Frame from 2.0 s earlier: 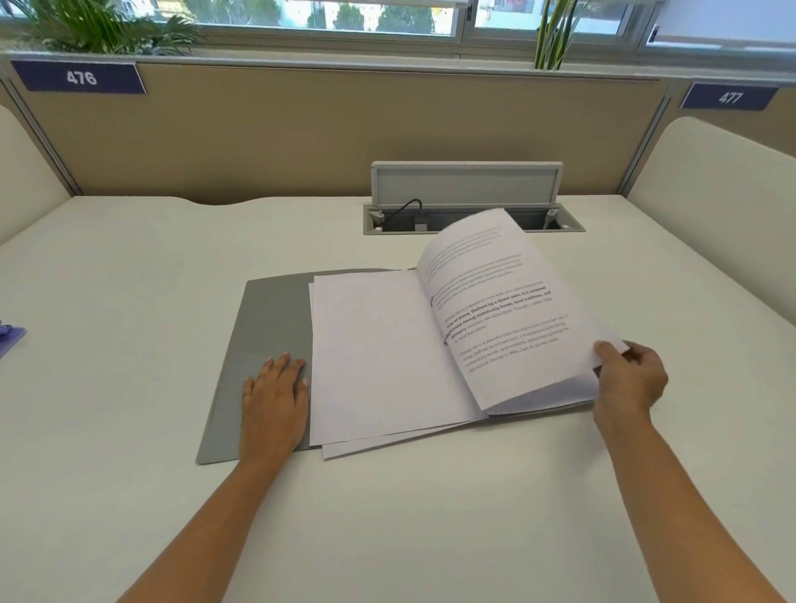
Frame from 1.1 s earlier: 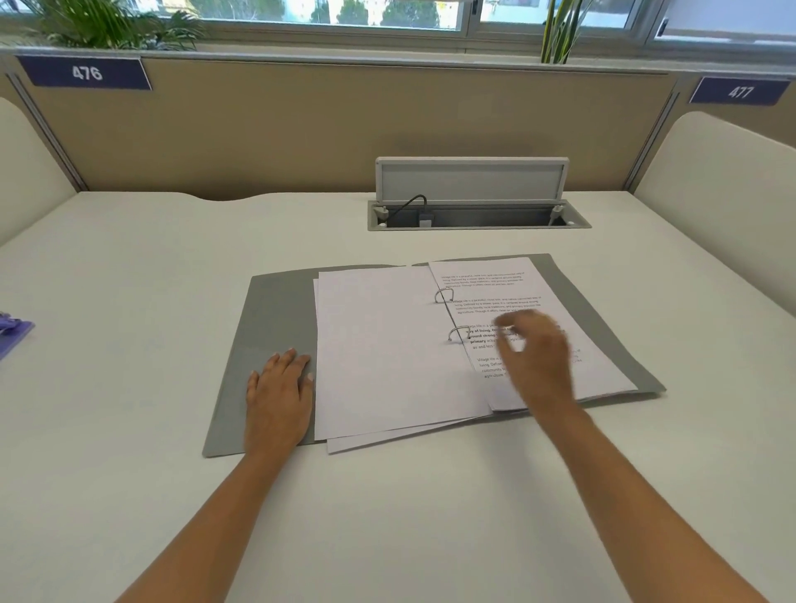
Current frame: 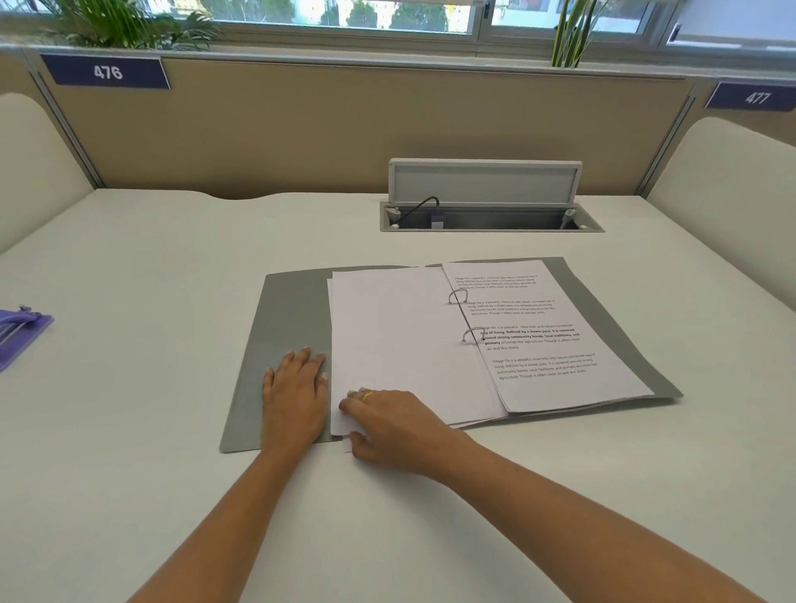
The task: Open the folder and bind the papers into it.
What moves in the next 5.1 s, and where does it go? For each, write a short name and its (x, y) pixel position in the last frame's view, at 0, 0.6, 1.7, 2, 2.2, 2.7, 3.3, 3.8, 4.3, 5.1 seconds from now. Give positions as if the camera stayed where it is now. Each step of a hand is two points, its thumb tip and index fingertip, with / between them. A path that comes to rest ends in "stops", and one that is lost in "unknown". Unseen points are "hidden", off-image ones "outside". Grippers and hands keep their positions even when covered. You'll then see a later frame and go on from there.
printed white paper sheet: (403, 346) (404, 339) (546, 326) (541, 334) stops
printed white paper sheet: hidden hidden (405, 356) (405, 356) (405, 356) (405, 356) (405, 356) (405, 356) (404, 348) (410, 320)
right hand: (349, 424)/(350, 402) (351, 377)/(366, 398) (643, 334)/(675, 340) (639, 357)/(669, 351) (640, 359)/(663, 348) (501, 361)/(523, 337) (467, 373)/(465, 352) (377, 446)/(379, 384) (389, 421)/(390, 413) (405, 334)/(419, 340)

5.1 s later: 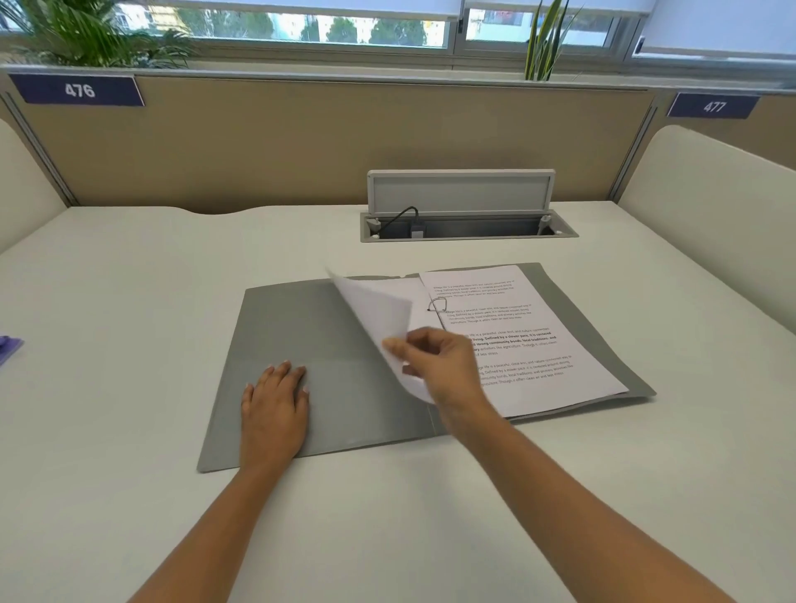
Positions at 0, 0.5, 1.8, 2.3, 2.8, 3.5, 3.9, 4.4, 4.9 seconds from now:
grey ring binder: (424, 357) (424, 357) (424, 357) (429, 353) (431, 353) (442, 355) (453, 351) (507, 331) (513, 339)
printed white paper sheet: (388, 329) (508, 306) (511, 341) (513, 339) (525, 336) (564, 337) (603, 340) (603, 340) hidden
left hand: (299, 384)/(298, 364) (299, 384)/(298, 364) (299, 385)/(299, 365) (298, 387)/(297, 366) (304, 386)/(237, 378) (307, 382)/(238, 365) (280, 306)/(231, 297) (446, 205)/(453, 201) (472, 369)/(450, 330)
right hand: (382, 344)/(396, 349) (584, 320)/(600, 328) (474, 368)/(474, 341) (478, 366)/(480, 337) (493, 365)/(506, 336) (561, 366)/(592, 343) (582, 356)/(593, 342) (592, 342)/(583, 343) (608, 329)/(590, 346)

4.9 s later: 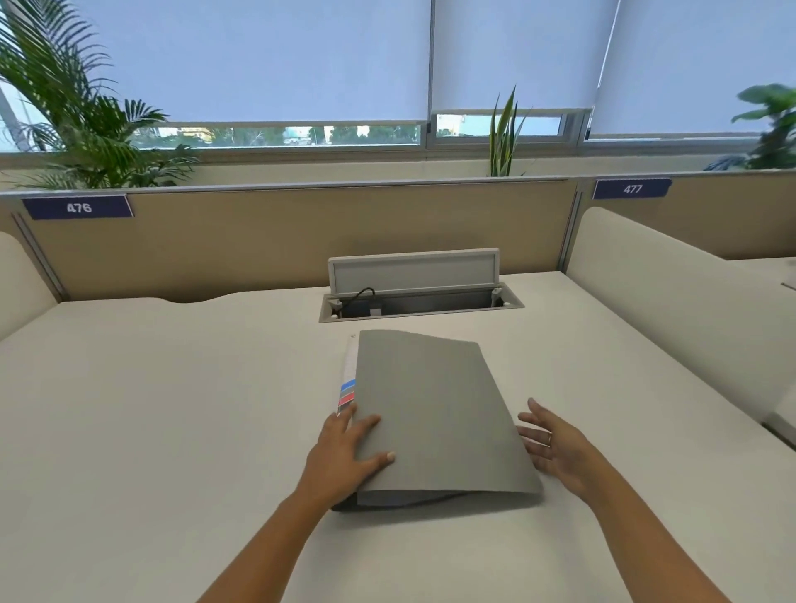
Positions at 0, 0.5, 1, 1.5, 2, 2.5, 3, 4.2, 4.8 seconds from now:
grey ring binder: (427, 416) (422, 412) (418, 420) (411, 413) (292, 407) (195, 404) (186, 400) (217, 320) (217, 315)
left hand: (392, 448)/(377, 409) (372, 434)/(344, 408) (366, 445)/(340, 425) (354, 443)/(329, 419) (229, 442)/(204, 421) (114, 425)/(111, 399) (159, 469)/(177, 411) (215, 363)/(218, 334) (215, 357)/(216, 329)
right hand: (523, 402)/(512, 419) (495, 434)/(513, 428) (497, 434)/(510, 438) (495, 439)/(501, 432) (377, 425)/(382, 415) (257, 433)/(277, 420) (199, 479)/(212, 428) (235, 359)/(236, 342) (240, 351)/(237, 338)

